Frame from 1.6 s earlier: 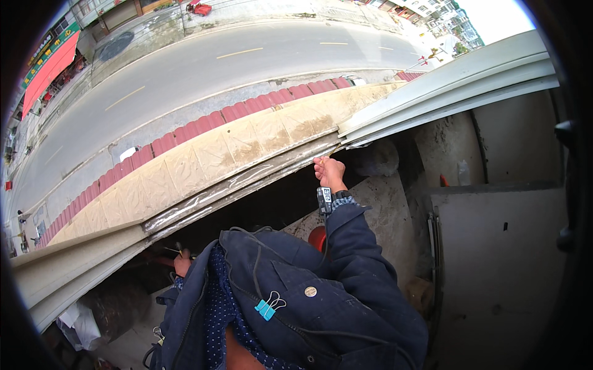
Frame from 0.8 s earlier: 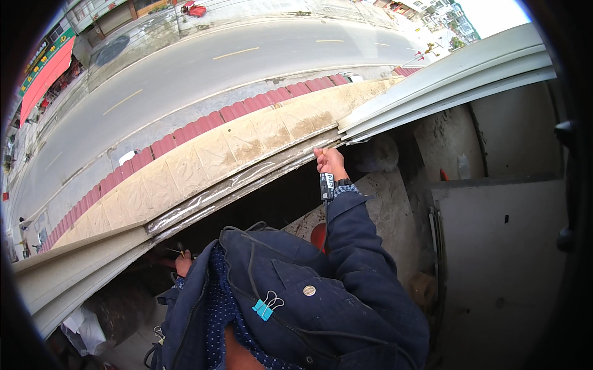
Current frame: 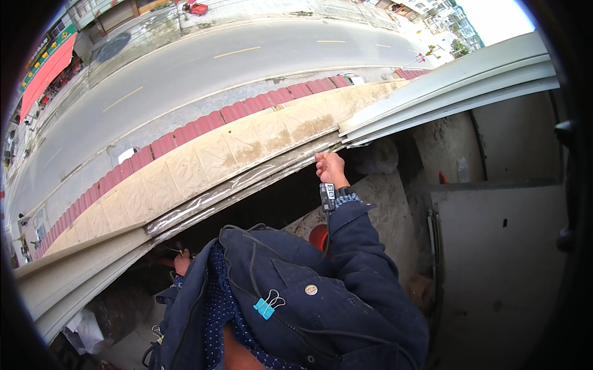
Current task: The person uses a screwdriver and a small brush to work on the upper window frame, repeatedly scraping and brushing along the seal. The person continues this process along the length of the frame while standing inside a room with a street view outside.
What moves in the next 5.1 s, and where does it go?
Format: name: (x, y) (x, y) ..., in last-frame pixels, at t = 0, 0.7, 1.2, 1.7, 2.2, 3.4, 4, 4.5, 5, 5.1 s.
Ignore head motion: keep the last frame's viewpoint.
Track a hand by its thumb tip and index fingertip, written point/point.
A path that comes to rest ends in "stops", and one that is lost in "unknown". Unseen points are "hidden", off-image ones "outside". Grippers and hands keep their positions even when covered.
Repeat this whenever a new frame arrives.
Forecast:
black-handled screwdriver bunched with metal tool: (181, 250) (180, 250) (180, 249) (179, 249) (186, 264) (225, 190) (225, 186) stops
thin wooden stick: (331, 151) (333, 149) (327, 154) (320, 160) hidden (329, 148) (331, 155) stops
left hand: (191, 256)/(186, 248) (186, 249)/(190, 257) (189, 248)/(189, 251) (186, 248)/(187, 251) (192, 269)/(185, 270) (230, 201)/(224, 192) (230, 194)/(224, 189) stops
right hand: (324, 154)/(321, 154) (326, 153)/(322, 152) (319, 157)/(316, 157) (315, 162)/(311, 163) (324, 161)/(318, 155) (323, 146)/(317, 147) (314, 155)/(311, 161) (320, 158)/(314, 167) (316, 156)/(311, 161) (316, 154)/(312, 159)

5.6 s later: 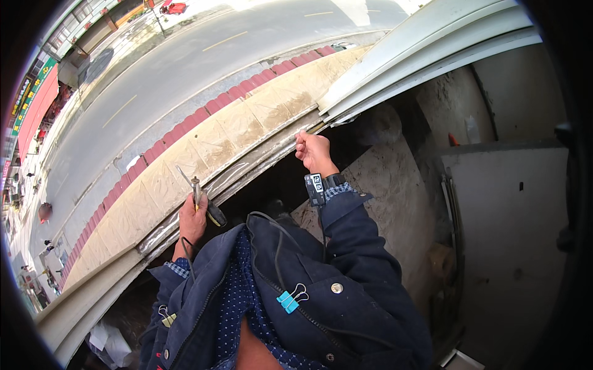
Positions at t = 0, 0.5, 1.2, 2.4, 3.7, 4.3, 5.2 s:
right hand: (300, 130)/(296, 136) (306, 126)/(304, 131) (311, 130)/(305, 133) (312, 130)/(306, 134) (307, 131)/(299, 138) (302, 133)/(299, 141) (307, 139)/(311, 132)

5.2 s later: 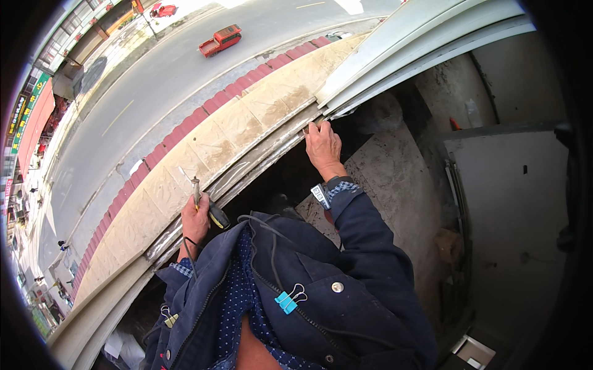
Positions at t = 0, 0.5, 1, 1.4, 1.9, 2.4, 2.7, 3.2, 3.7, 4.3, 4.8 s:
black-handled screwdriver bunched with metal tool: (200, 193) (200, 193) (199, 194) (200, 193) (200, 193) (200, 193) (200, 193) (201, 193) (200, 193) (199, 192) (214, 190)
small yellow brush: (196, 199) (196, 198) (196, 198) (196, 199) (196, 199) (195, 198) (196, 199) (196, 198) (196, 199) (195, 198) (211, 188)
left hand: (205, 196)/(206, 200) (204, 195)/(206, 199) (205, 195)/(206, 201) (205, 195)/(207, 201) (205, 195)/(206, 201) (205, 195)/(206, 201) (205, 195)/(206, 200) (205, 195)/(206, 202) (204, 195)/(206, 201) (204, 195)/(205, 202) (218, 188)/(216, 192)
right hand: (307, 134)/(311, 126) (299, 130)/(308, 124) (300, 129)/(306, 127) (290, 138)/(295, 134) (302, 128)/(305, 124) (304, 127)/(308, 124) (293, 132)/(297, 129) (296, 130)/(300, 129) (300, 133)/(303, 128) (303, 125)/(307, 122) (317, 122)/(320, 117)

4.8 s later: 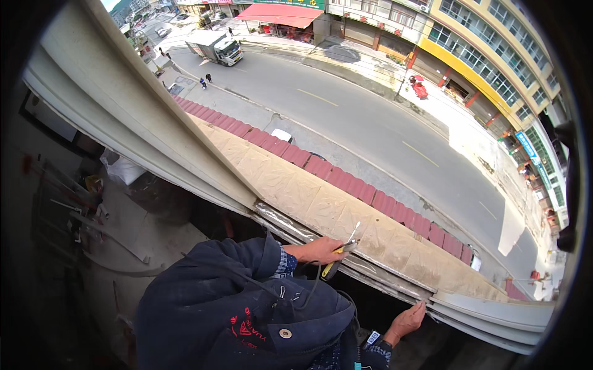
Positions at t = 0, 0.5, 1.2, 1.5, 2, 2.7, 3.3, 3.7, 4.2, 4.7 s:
black-handled screwdriver bunched with metal tool: (341, 251) (348, 251) (338, 252) (334, 246) (334, 244) (334, 245) (335, 246) (335, 249) (367, 249) (368, 241)
small yellow brush: (342, 248) (350, 250) (336, 251) (331, 242) (329, 241) (330, 242) (330, 243) (333, 245) (361, 238) (356, 240)
left hand: (346, 255)/(338, 252) (351, 258)/(345, 254) (340, 256)/(334, 252) (337, 250)/(329, 247) (335, 247)/(325, 245) (336, 248)/(330, 246) (337, 249)/(328, 246) (339, 251)/(329, 250) (370, 241)/(370, 252) (368, 240)/(373, 245)
right hand: (419, 302)/(423, 301) (423, 299)/(428, 295) (421, 295)/(419, 297) (405, 296)/(407, 296) (404, 296)/(405, 295) (417, 298)/(415, 298) (403, 294)/(404, 294) (404, 291)/(404, 291) (365, 277)/(360, 282) (344, 269)/(353, 254)

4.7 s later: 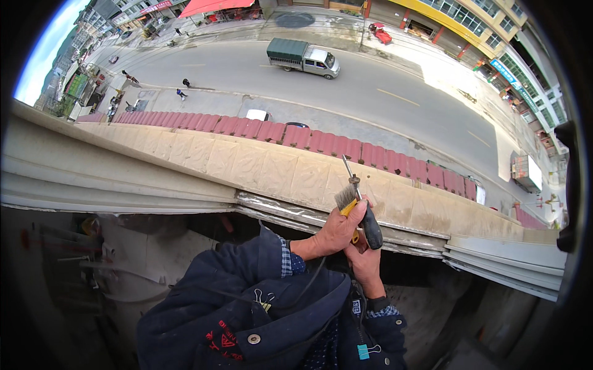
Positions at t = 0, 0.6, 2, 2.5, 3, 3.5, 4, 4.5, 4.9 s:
black-handled screwdriver bunched with metal tool: (362, 205) (366, 209) (356, 204) (352, 200) (346, 204) (338, 202) (333, 201) (329, 204) (324, 207)
small yellow brush: (349, 207) (353, 214) (368, 228) (427, 252) (434, 254) (369, 242) (428, 247) (423, 246) (380, 239)
left hand: (361, 204)/(369, 207) (366, 207)/(371, 209) (355, 194)/(362, 199) (350, 192)/(356, 196) (345, 196)/(350, 201) (337, 194)/(343, 199) (333, 193)/(340, 198) (329, 196)/(336, 200) (324, 199)/(330, 204)
right hand: (344, 241)/(351, 221) (364, 236)/(363, 241) (385, 229)/(377, 232) (438, 252)/(430, 250) (442, 251)/(436, 253) (373, 233)/(372, 242) (429, 238)/(425, 244) (430, 235)/(426, 244) (384, 229)/(384, 239)

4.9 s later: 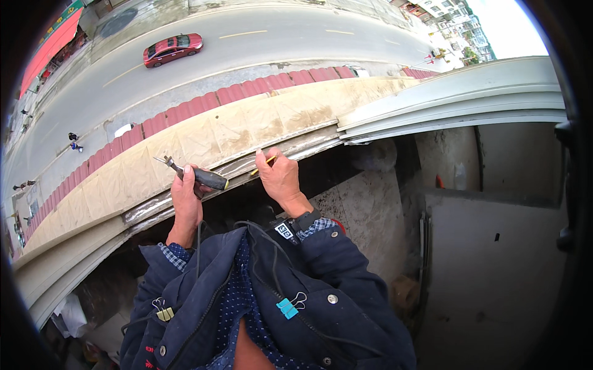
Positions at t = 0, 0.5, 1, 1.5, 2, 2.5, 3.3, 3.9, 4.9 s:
black-handled screwdriver bunched with metal tool: (192, 173) (190, 174) (195, 172) (183, 182) (167, 214) (177, 251) (193, 261) (176, 259) (176, 252)
small yellow brush: (263, 165) (276, 154) (302, 139) (310, 141) (295, 146) (288, 142) (273, 162) (235, 180) (255, 159)
left hand: (186, 167)/(196, 167) (184, 168)/(193, 168) (191, 166)/(199, 166) (183, 175)/(191, 177) (168, 210)/(173, 210) (181, 252)/(177, 253) (198, 262)/(192, 264) (180, 262)/(176, 262) (180, 255)/(176, 256)
right hand: (259, 154)/(267, 162) (275, 145)/(279, 151) (303, 130)/(304, 137) (310, 131)/(310, 139) (294, 136)/(297, 146) (288, 133)/(289, 142) (268, 152)/(274, 159) (232, 167)/(237, 180) (249, 150)/(254, 157)

